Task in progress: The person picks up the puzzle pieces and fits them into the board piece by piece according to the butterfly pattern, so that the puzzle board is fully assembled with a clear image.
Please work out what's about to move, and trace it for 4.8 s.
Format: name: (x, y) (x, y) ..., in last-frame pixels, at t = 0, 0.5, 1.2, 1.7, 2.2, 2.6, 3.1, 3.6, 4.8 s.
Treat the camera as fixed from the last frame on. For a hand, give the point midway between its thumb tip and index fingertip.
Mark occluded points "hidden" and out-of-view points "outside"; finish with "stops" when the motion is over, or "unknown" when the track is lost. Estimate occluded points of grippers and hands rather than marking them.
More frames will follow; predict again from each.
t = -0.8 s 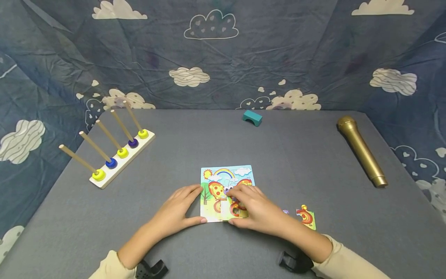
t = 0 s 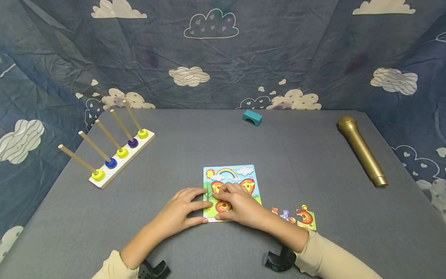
puzzle piece with purple butterfly body: (284, 215) (283, 216) (280, 218) (279, 218) (279, 217) (281, 217) (259, 211) (236, 207) (234, 206)
right hand: (220, 205) (224, 200) (282, 200) (283, 210) (283, 213) (284, 217) (261, 211) (239, 206) (269, 198)

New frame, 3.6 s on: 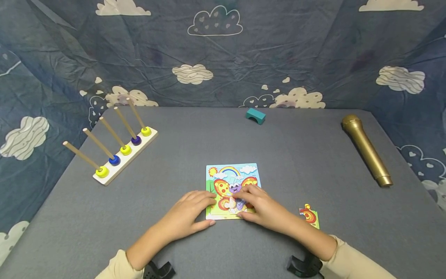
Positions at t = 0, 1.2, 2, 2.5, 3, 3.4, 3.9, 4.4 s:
puzzle piece with orange wing: (309, 217) (309, 217) (309, 217) (309, 217) (309, 216) (300, 213) (258, 202) (252, 202)
left hand: (223, 211) (227, 213) (227, 212) (227, 213) (227, 213) (228, 213) (233, 216) (249, 222)
right hand: (241, 205) (272, 196) (312, 206) (310, 213) (310, 216) (302, 210) (262, 200) (255, 201)

